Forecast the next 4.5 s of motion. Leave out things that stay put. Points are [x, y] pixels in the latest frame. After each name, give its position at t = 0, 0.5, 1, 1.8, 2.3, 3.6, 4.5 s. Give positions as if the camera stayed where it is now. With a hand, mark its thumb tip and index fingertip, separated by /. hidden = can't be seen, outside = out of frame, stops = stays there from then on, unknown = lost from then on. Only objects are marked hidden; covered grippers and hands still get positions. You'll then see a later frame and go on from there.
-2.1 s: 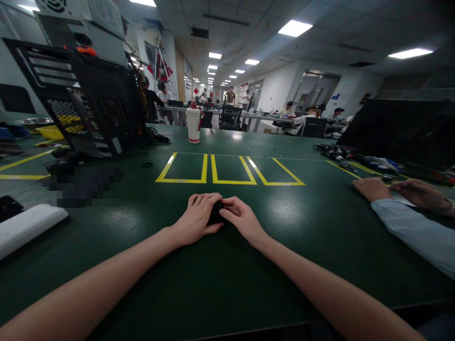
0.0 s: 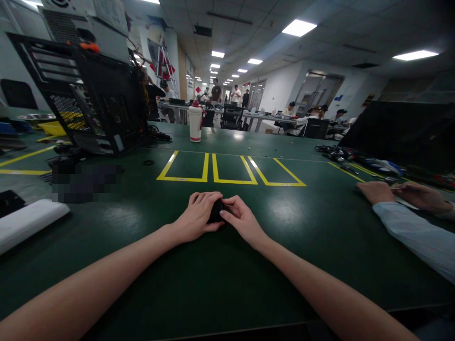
left hand: [221, 222]/[224, 196] [220, 222]/[224, 196] [220, 222]/[224, 197] [221, 222]/[225, 196] [221, 222]/[225, 197] [216, 221]/[222, 198] [211, 215]/[224, 192]
right hand: [222, 214]/[222, 204] [222, 216]/[222, 203] [222, 216]/[222, 205] [223, 213]/[221, 200] [223, 213]/[222, 200] [220, 216]/[221, 203] [222, 205]/[221, 192]

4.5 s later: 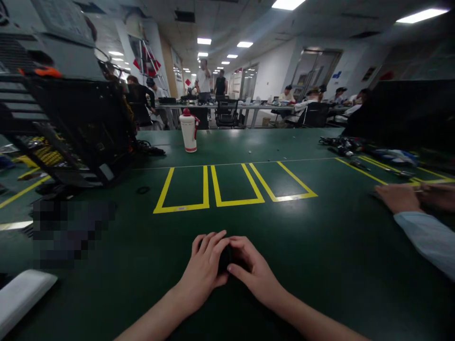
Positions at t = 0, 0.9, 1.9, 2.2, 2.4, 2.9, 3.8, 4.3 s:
small round black device: [225, 258] [219, 262] [217, 271] stops
left hand: [218, 269]/[229, 241] [218, 270]/[225, 243] [219, 279]/[224, 252] stops
right hand: [230, 267]/[227, 248] [227, 269]/[225, 258] [226, 286]/[223, 265] [225, 283]/[224, 262] [225, 291]/[225, 265] [225, 289]/[223, 264] [224, 279]/[221, 259] [225, 281]/[221, 259]

